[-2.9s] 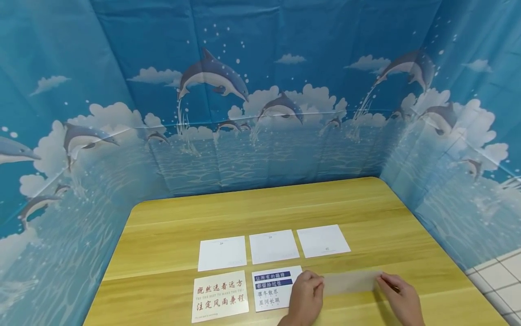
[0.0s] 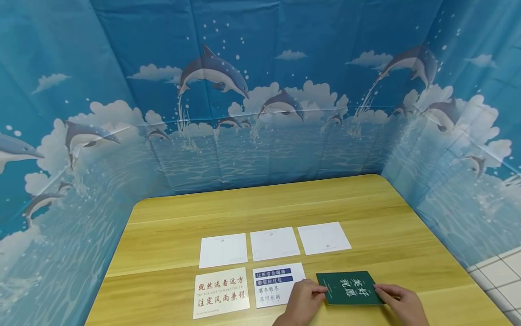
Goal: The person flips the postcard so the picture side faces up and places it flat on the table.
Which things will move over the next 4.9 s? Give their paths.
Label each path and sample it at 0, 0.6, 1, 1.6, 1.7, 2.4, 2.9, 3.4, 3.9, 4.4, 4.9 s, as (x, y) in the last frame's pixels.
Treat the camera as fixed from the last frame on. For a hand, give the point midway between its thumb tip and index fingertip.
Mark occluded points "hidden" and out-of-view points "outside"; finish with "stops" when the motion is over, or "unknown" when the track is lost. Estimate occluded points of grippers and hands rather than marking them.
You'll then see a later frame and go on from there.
green postcard: (349, 288) (344, 281) stops
left hand: (334, 292) (331, 287) (329, 284) (328, 283) (329, 283) (329, 285) (328, 288) (329, 287) (318, 260) (311, 241) (312, 241)
right hand: (382, 288) (378, 283) (376, 279) (376, 279) (376, 279) (377, 278) (376, 279) (377, 279) (378, 265) (369, 241) (360, 235)

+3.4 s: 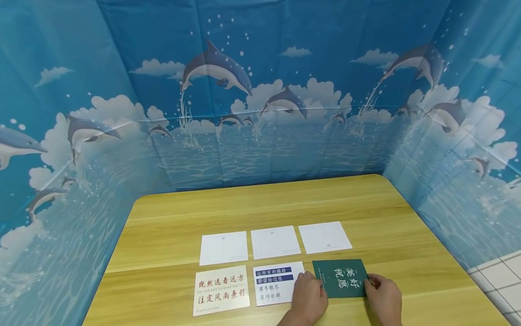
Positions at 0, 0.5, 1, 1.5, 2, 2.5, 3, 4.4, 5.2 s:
left hand: (330, 287) (319, 259) (312, 240) (313, 240) (314, 240) (315, 240) (314, 247) (320, 234) (320, 238)
right hand: (377, 280) (379, 266) (370, 241) (361, 235) (359, 236) (356, 236) (356, 236) (359, 227) (366, 233)

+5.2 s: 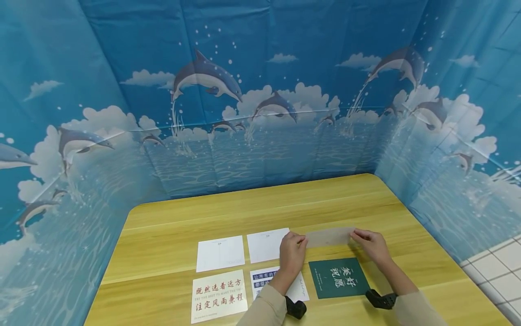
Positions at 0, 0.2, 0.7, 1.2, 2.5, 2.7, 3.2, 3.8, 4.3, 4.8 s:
left hand: (315, 238) (316, 240) (319, 249) (319, 250) (316, 246) (317, 250) (315, 250) (314, 253) (304, 240) (259, 238)
right hand: (360, 232) (361, 234) (364, 243) (365, 241) (349, 241) (349, 241) (348, 239) (347, 240) (348, 239) (329, 237)

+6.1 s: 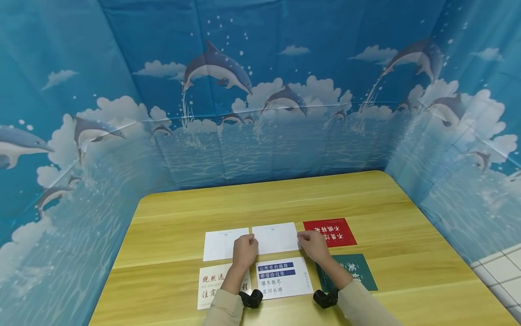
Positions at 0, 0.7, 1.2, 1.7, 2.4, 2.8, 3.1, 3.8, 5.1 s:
left hand: (263, 242) (260, 238) (264, 231) (265, 231) (266, 235) (264, 235) (264, 237) (264, 246) (266, 247)

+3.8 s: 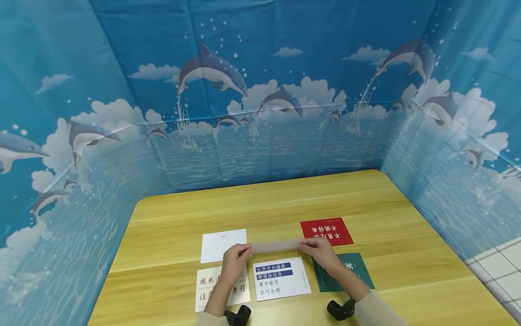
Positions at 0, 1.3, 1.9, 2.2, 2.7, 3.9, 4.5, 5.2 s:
left hand: (261, 247) (263, 249) (263, 245) (264, 244) (265, 245) (261, 244) (220, 237) (206, 242)
right hand: (307, 245) (305, 242) (302, 238) (302, 238) (302, 239) (300, 239) (267, 239) (255, 245)

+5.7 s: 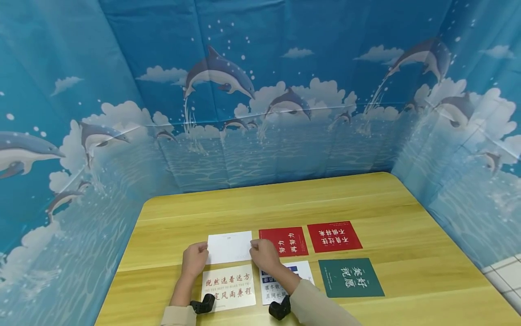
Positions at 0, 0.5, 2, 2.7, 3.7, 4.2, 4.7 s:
white postcard with small print: (230, 247) (232, 251) (228, 253) (228, 261) (229, 262) (229, 255) (231, 251)
left hand: (214, 247) (217, 253) (212, 254) (211, 265) (214, 268) (215, 260) (217, 256)
right hand: (259, 246) (262, 248) (258, 248) (259, 258) (260, 260) (259, 254) (257, 249)

